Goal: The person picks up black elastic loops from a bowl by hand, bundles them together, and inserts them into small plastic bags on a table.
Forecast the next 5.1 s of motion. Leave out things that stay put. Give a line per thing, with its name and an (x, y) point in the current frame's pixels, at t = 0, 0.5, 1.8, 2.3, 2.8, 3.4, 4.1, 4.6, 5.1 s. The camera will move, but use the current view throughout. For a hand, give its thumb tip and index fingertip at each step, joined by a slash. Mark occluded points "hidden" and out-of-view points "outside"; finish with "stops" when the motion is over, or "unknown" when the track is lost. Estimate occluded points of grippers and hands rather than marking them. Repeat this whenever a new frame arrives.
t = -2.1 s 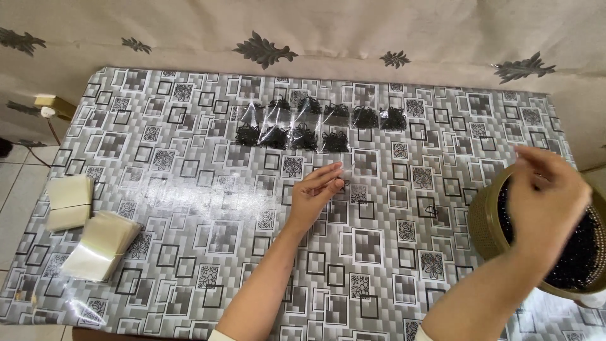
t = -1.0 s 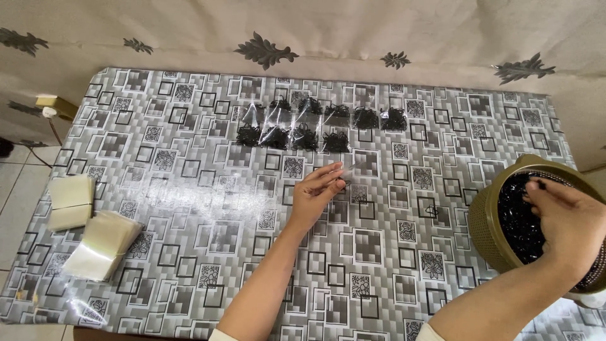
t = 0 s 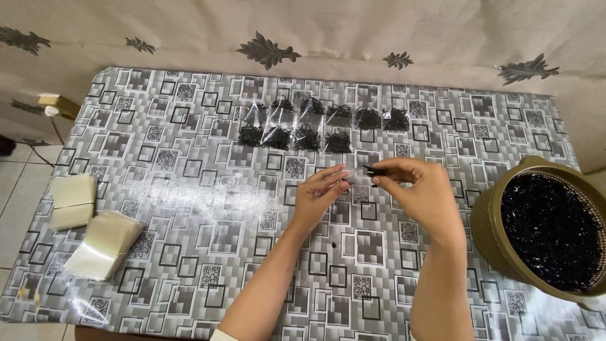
small clear plastic bag: (358, 177) (359, 178) (357, 175) (357, 175) (361, 183) (367, 190) (365, 190) (381, 194) (386, 200)
bunch of black elastic loops: (372, 172) (368, 175) (350, 179) (350, 178) (356, 186) (363, 192) (360, 194) (375, 197) (377, 201)
left hand: (351, 186)/(347, 170) (351, 186)/(348, 171) (345, 180)/(341, 166) (342, 179)/(339, 166) (348, 185)/(345, 172) (356, 190)/(355, 176) (352, 186)/(348, 171) (365, 208)/(362, 175) (368, 211)/(367, 180)
right hand: (374, 182)/(371, 164) (372, 187)/(367, 180) (337, 252)/(334, 234) (421, 223)/(421, 218) (411, 176)/(421, 177) (384, 187)/(390, 188) (382, 188)/(382, 194) (410, 190)/(377, 183) (428, 191)/(384, 204)

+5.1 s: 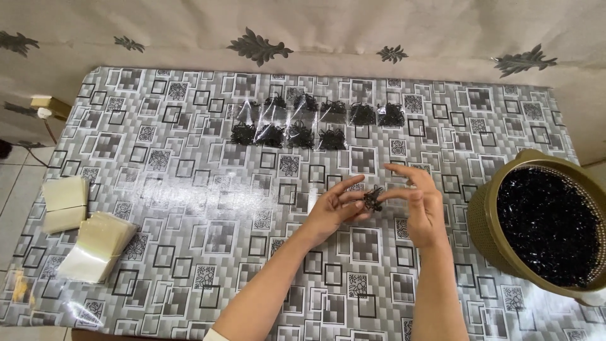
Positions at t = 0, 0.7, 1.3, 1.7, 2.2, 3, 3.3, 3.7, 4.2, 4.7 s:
right hand: (421, 188)/(378, 202) (439, 188)/(381, 189) (420, 196)/(382, 207) (421, 196)/(371, 206) (417, 193)/(373, 212) (441, 193)/(389, 196) (432, 193)/(378, 180) (449, 193)/(388, 191) (439, 197)/(382, 200) (433, 196)/(377, 202)

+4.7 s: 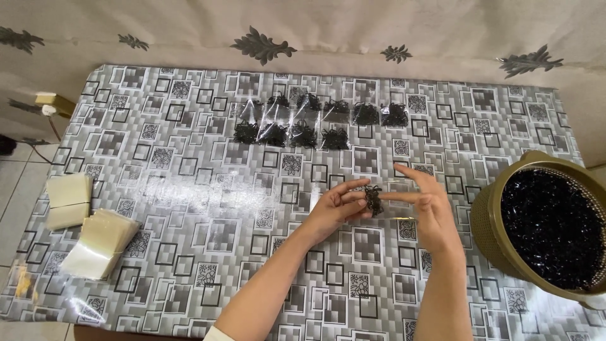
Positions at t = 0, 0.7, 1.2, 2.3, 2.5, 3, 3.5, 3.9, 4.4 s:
small clear plastic bag: (385, 200) (353, 172) (355, 174) (370, 184) (372, 185) (373, 190) stops
bunch of black elastic loops: (373, 200) (348, 177) (351, 181) (361, 187) stops
bunch of black elastic loops: hidden hidden hidden (407, 176) (401, 178) (387, 194) (379, 192) stops
left hand: (366, 204)/(368, 181) (343, 188)/(334, 160) (353, 197)/(343, 166) (360, 203)/(351, 174) stops
right hand: (436, 197)/(380, 203) (511, 187)/(500, 221) (507, 203)/(506, 199) (407, 186)/(414, 183) (399, 189)/(405, 185) (408, 204)/(394, 195) (398, 189)/(395, 186) (433, 181)/(408, 176) (449, 189)/(416, 176)

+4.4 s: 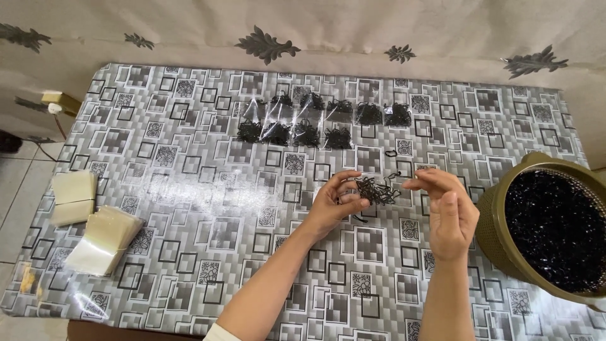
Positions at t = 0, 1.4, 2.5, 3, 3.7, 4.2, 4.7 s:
small clear plastic bag: (381, 190) (369, 184) (372, 182) (375, 188) (373, 184) (371, 181) (375, 186)
left hand: (368, 205)/(359, 176) (360, 197)/(349, 176) (360, 195)/(354, 173) (363, 200)/(357, 174) (362, 196)/(355, 171) (358, 194)/(352, 171) (365, 199)/(359, 172)
right hand: (455, 191)/(421, 177) (376, 196)/(376, 182) (411, 180)/(413, 182) (394, 187)/(402, 185) (421, 173)/(422, 155) (399, 169)/(395, 166) (405, 182)/(406, 179)

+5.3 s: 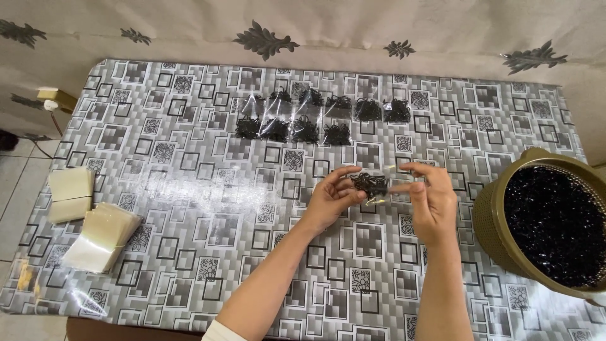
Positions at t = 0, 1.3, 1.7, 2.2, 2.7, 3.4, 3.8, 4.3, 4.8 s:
left hand: (364, 196)/(358, 168) (373, 216)/(366, 166) stops
right hand: (420, 179)/(389, 191) (408, 188)/(371, 202) (436, 178)/(392, 184) (438, 183)/(392, 189) (416, 188)/(377, 189) (433, 186)/(382, 180) (438, 183)/(387, 176) (441, 185)/(390, 178) (437, 185)/(388, 183)

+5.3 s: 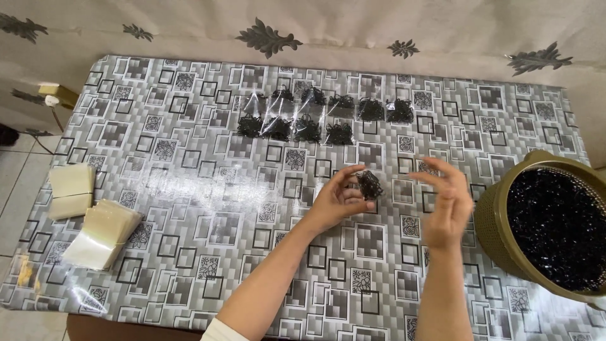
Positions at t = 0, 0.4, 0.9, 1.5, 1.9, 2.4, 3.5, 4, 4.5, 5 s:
small clear plastic bag: (375, 183) (364, 170) (365, 172) (366, 172) (365, 172) (367, 175) (379, 187) stops
bunch of black elastic loops: hidden hidden hidden (544, 195) (557, 197) (572, 193) (396, 182) (386, 181) (381, 183) (381, 182)
left hand: (373, 210)/(363, 168) (367, 197)/(355, 165) (367, 199)/(356, 166) (367, 200)/(356, 166) (367, 201)/(356, 166) (369, 204)/(359, 167) (373, 212)/(364, 172) stops
right hand: (456, 185)/(412, 175) (532, 187)/(535, 187) (519, 202)/(516, 195) (539, 196)/(545, 191) (553, 198)/(561, 194) (567, 198)/(578, 192) (401, 187)/(402, 184) (436, 179)/(406, 177) (431, 191)/(401, 180) (408, 179)/(407, 182)

